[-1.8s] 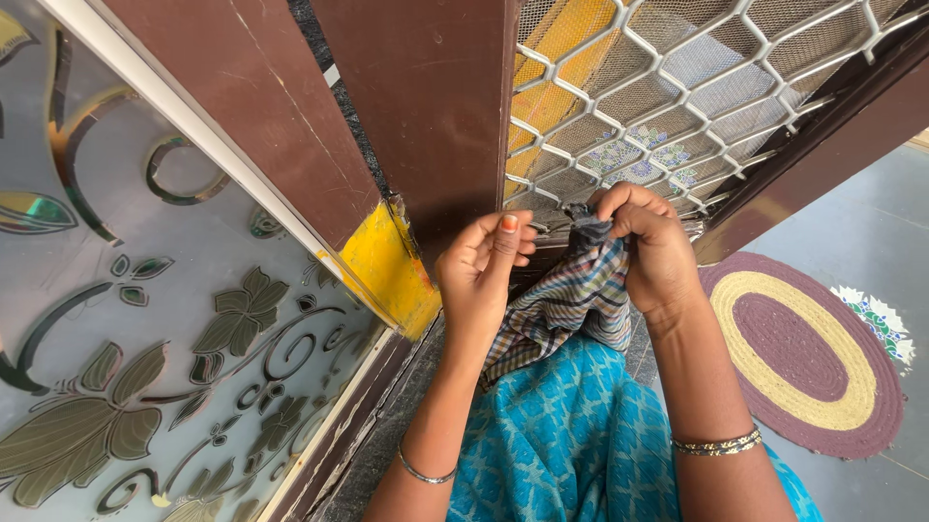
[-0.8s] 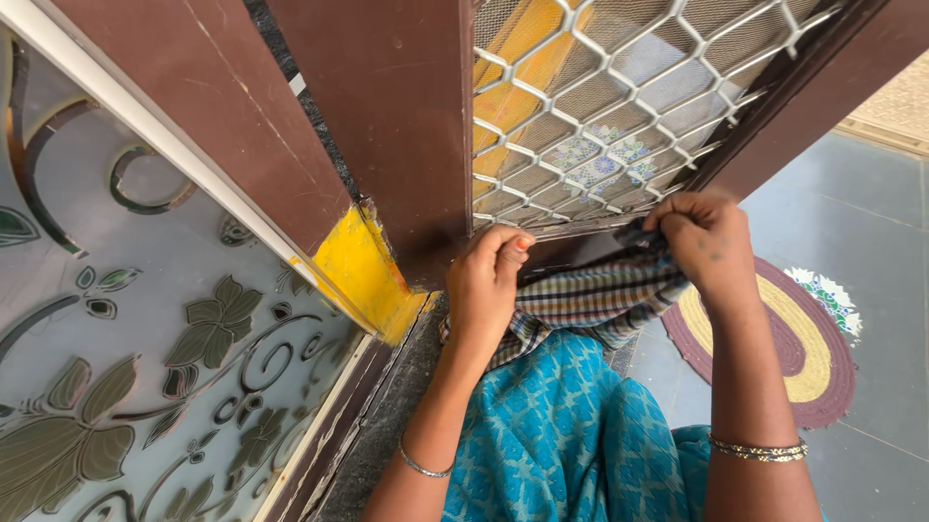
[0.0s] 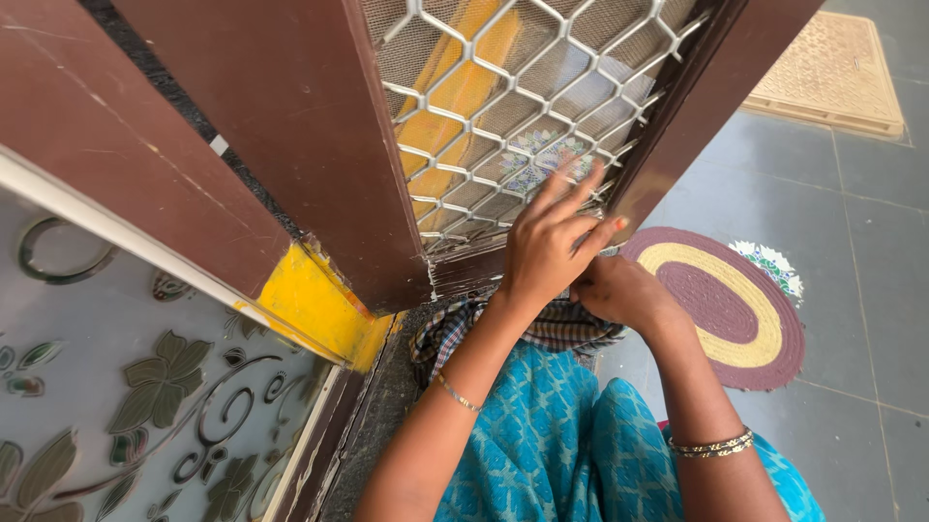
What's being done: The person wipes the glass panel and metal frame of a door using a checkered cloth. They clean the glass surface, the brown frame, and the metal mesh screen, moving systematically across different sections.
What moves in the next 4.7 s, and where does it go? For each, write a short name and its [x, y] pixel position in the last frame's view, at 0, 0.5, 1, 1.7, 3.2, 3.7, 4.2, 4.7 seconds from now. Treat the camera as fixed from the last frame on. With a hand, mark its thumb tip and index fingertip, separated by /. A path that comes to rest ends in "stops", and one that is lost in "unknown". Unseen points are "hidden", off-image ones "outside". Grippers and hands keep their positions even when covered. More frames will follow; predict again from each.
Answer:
checkered cloth: [544, 328] [532, 320] [454, 286] [427, 292] [437, 334] [434, 339] [442, 319] [430, 329]
left hand: [618, 224]/[604, 215] [509, 243]/[476, 206] [395, 236]/[344, 209] [398, 238]/[350, 213] [388, 243]/[354, 212] stops
right hand: [578, 294]/[577, 288] [567, 276]/[549, 268] [465, 216]/[480, 163] [429, 224]/[433, 123] [424, 235]/[415, 180] [432, 240]/[420, 200] [467, 226]/[449, 198] [441, 237]/[419, 208]

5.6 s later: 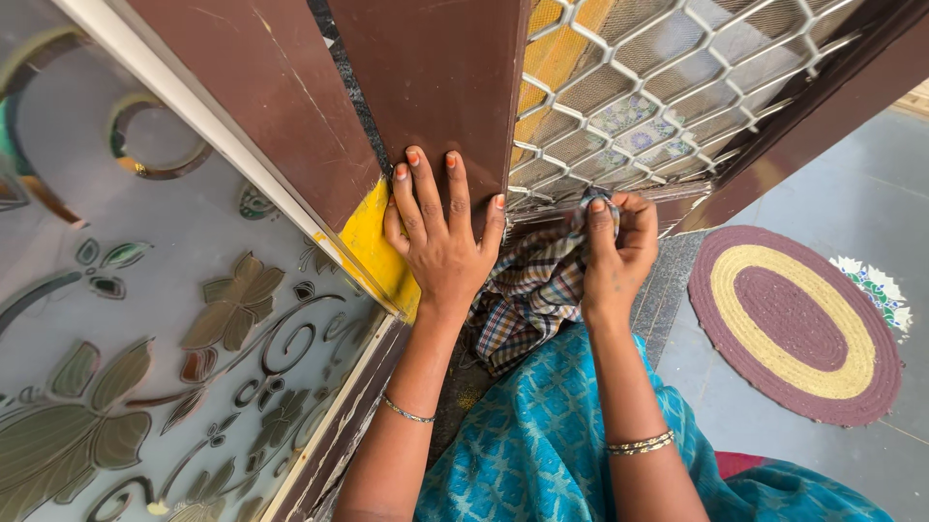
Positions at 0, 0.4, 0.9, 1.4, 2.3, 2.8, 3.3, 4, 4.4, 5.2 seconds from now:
checkered cloth: [531, 290] [511, 302] [520, 293] [510, 295] [535, 275] [520, 283] [554, 274] [600, 287] [639, 289] [644, 285]
left hand: [495, 195]/[451, 155] [496, 197]/[452, 158] [492, 194]/[451, 159] [490, 197]/[451, 161] [490, 199]/[453, 162] [496, 199]/[452, 162] [541, 227]/[525, 181] [774, 246]/[770, 230] [884, 217]/[886, 208] [918, 246]/[898, 241]
right hand: [595, 205]/[603, 207] [533, 203]/[552, 166] [573, 208]/[571, 184] [541, 204]/[535, 170] [624, 201]/[626, 179] [565, 221]/[571, 211] [587, 232]/[599, 215] [751, 264]/[767, 268] [827, 287]/[848, 296] [835, 310]/[850, 315]

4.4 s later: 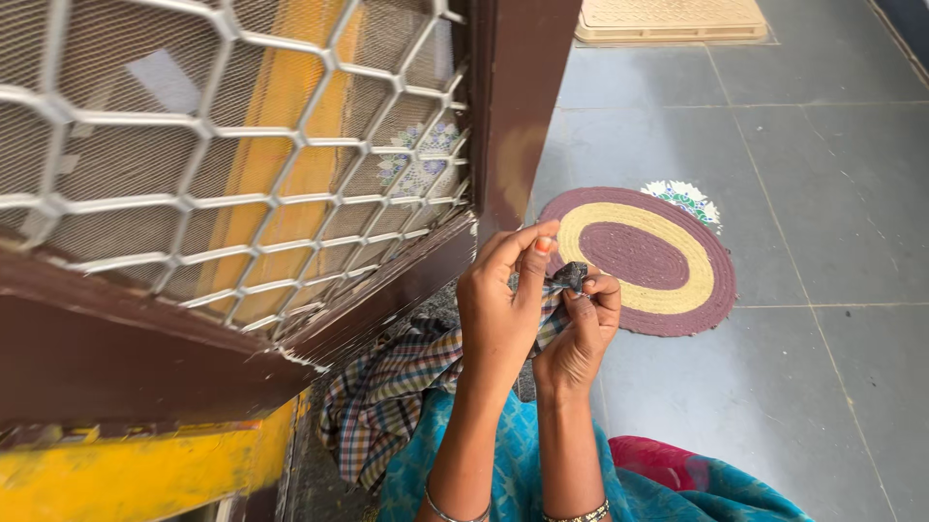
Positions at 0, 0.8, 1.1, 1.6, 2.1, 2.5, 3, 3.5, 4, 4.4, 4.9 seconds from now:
checkered cloth: [409, 384] [427, 364] [434, 355] [433, 352] [434, 357] [445, 351] [445, 341] [421, 356] [440, 338] [415, 342] [317, 439]
left hand: [542, 240]/[548, 223] [592, 243]/[587, 235] [615, 277]/[595, 237] [597, 263]/[594, 246] [574, 240]/[556, 265] [579, 243]/[551, 208] [615, 282]/[606, 256] [552, 266]/[535, 265] [449, 257]/[440, 246] [388, 295]/[373, 284] [418, 359]/[408, 327]
right hand: [570, 291]/[589, 293] [602, 296]/[615, 295] [606, 291]/[612, 290] [600, 286]/[625, 292] [608, 285]/[637, 288] [617, 292]/[636, 290] [621, 294]/[632, 282] [580, 283]/[569, 287] [525, 318]/[520, 316] [548, 301]/[544, 300] [397, 353]/[396, 338]

